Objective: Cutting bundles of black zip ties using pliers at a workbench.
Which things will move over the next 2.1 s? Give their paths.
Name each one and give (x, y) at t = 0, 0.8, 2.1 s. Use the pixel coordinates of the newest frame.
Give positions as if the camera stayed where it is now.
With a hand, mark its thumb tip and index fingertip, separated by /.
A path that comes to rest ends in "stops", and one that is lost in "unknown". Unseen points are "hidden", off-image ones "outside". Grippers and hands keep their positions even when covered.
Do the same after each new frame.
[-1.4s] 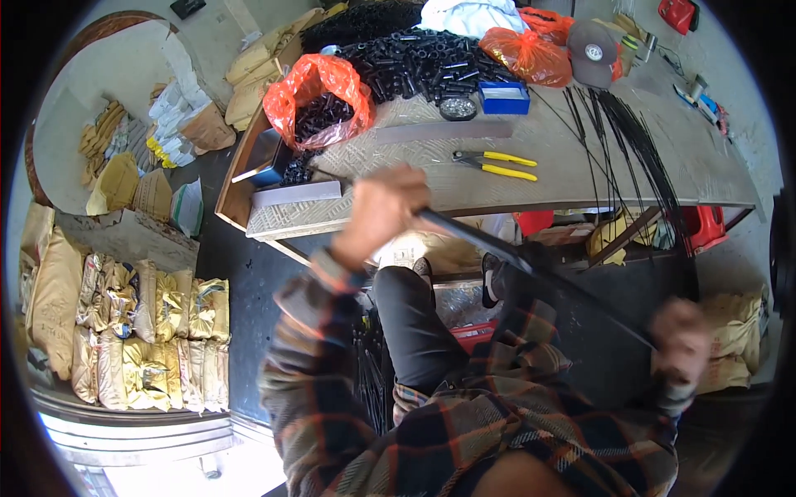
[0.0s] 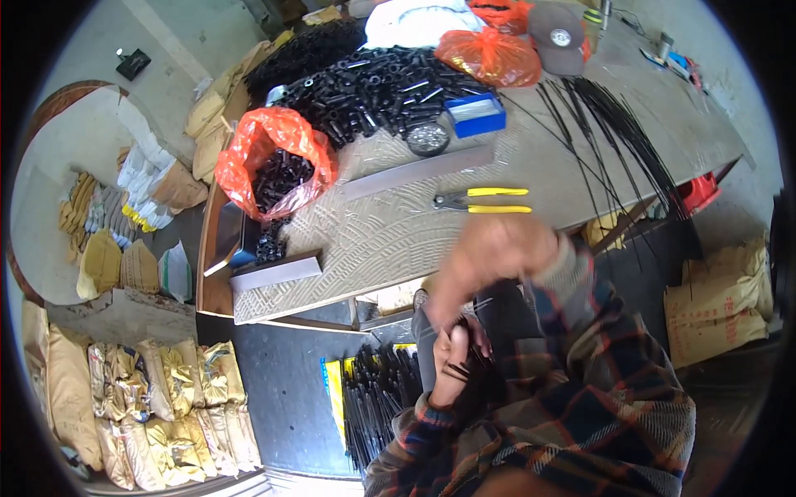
bundle of long black ties: (476, 370) (455, 369) (451, 375)
left hand: (456, 327)/(475, 328) (443, 306)/(455, 309) (420, 310)/(438, 315)
right hand: (469, 281)/(444, 300) (302, 195)/(297, 193) (358, 220)/(350, 221)

